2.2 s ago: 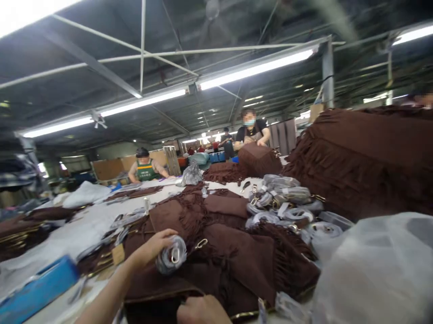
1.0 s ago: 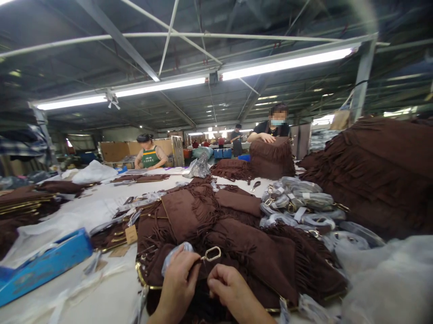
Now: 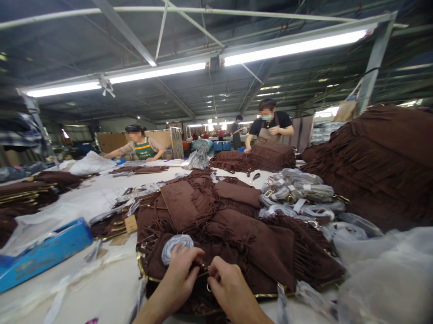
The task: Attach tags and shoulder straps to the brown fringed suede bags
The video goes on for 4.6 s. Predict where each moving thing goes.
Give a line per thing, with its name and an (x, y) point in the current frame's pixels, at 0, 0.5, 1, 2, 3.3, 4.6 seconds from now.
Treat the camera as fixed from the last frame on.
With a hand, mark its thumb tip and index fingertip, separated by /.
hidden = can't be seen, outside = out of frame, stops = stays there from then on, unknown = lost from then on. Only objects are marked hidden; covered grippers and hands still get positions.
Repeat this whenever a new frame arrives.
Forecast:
brown fringed suede bag: (203, 281) (202, 282) (201, 284) (202, 285) (204, 283) (191, 281)
left hand: (195, 269)/(207, 259) (202, 260)/(208, 262) (203, 262)/(204, 260) (205, 267)/(205, 277) (206, 270)/(205, 280) (162, 235)/(164, 234)
right hand: (215, 280)/(209, 282) (210, 276)/(211, 273) (210, 262)/(213, 256) (208, 270)/(213, 277) (211, 273)/(212, 288) (208, 289)/(207, 289)

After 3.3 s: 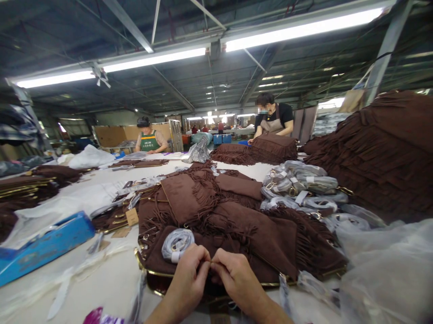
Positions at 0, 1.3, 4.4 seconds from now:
brown fringed suede bag: (206, 274) (194, 273) (191, 271)
left hand: (208, 262)/(208, 272) (163, 229)/(166, 227) (141, 272)/(126, 294)
right hand: (213, 265)/(215, 280) (211, 280)/(210, 280) (208, 305)/(210, 302)

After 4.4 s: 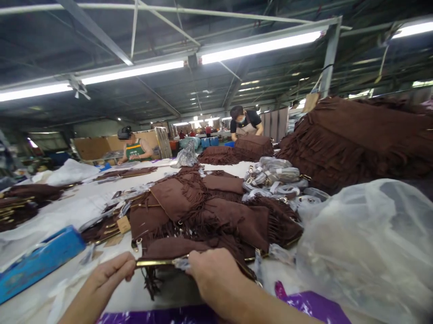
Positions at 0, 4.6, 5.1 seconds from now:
brown fringed suede bag: (179, 257) (170, 197) (170, 197)
brown fringed suede bag: hidden (200, 241) (189, 246)
left hand: (136, 261)/(123, 284) (155, 279)/(158, 279) (97, 272)/(101, 257)

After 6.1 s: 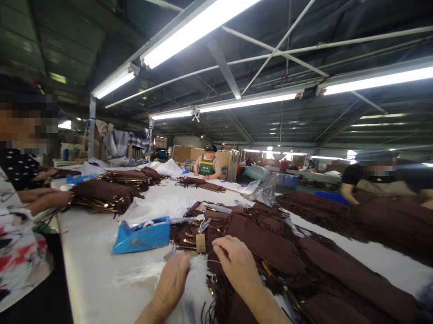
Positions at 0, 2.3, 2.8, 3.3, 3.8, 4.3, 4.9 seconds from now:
brown fringed suede bag: (244, 313) (244, 313) (244, 313) outside outside outside outside
thin plastic tag fastener: (212, 261) hidden outside hidden hidden hidden hidden

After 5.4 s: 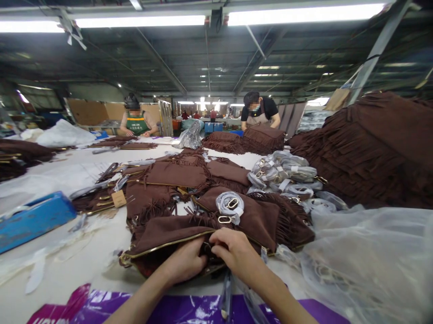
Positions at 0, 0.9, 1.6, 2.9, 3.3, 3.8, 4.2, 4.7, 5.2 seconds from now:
brown fringed suede bag: (179, 243) (182, 244) (176, 235) (170, 249) (172, 248) (179, 247) stops
coiled strap in clear wrap: (230, 206) (230, 206) (230, 204) (188, 243) (192, 245) (194, 246) (192, 250) (188, 253) (186, 251)
left hand: (204, 258)/(219, 238) (208, 248)/(211, 255) (222, 220)/(222, 222) (199, 220)/(198, 219) (198, 227)/(200, 227) (200, 229)/(202, 221) (202, 228)/(202, 237) (198, 237)/(200, 243) (198, 240)/(193, 242)
right hand: (217, 248)/(209, 250) (213, 254)/(207, 252) (201, 261)/(203, 257) (211, 247)/(210, 254) (212, 245)/(213, 250) (213, 245)/(213, 248) (213, 247)/(215, 250) (215, 246)/(214, 251) (218, 249)/(215, 255)

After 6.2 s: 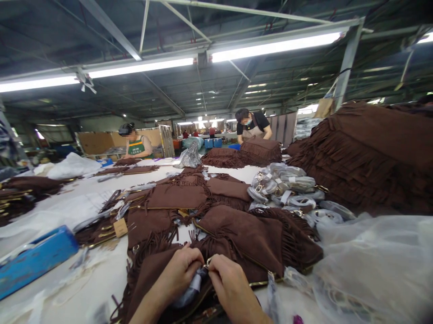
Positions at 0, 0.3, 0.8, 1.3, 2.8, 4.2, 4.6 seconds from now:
brown fringed suede bag: (179, 283) (179, 283) (179, 283) (179, 283) (179, 283) (184, 291) (175, 299)
coiled strap in clear wrap: (187, 286) (189, 278) (182, 266) (181, 267) (180, 269) hidden hidden
left hand: (199, 262)/(203, 273) (198, 253)/(199, 263) (215, 262)/(210, 270) (214, 264)/(210, 274) (210, 263)/(210, 275) (157, 264)/(146, 285) (121, 290)/(128, 300)
right hand: (215, 272)/(211, 281) (221, 259)/(214, 261) (213, 263)/(211, 266) (214, 258)/(217, 268) (215, 263)/(213, 278) (185, 290)/(172, 274) (203, 323)/outside

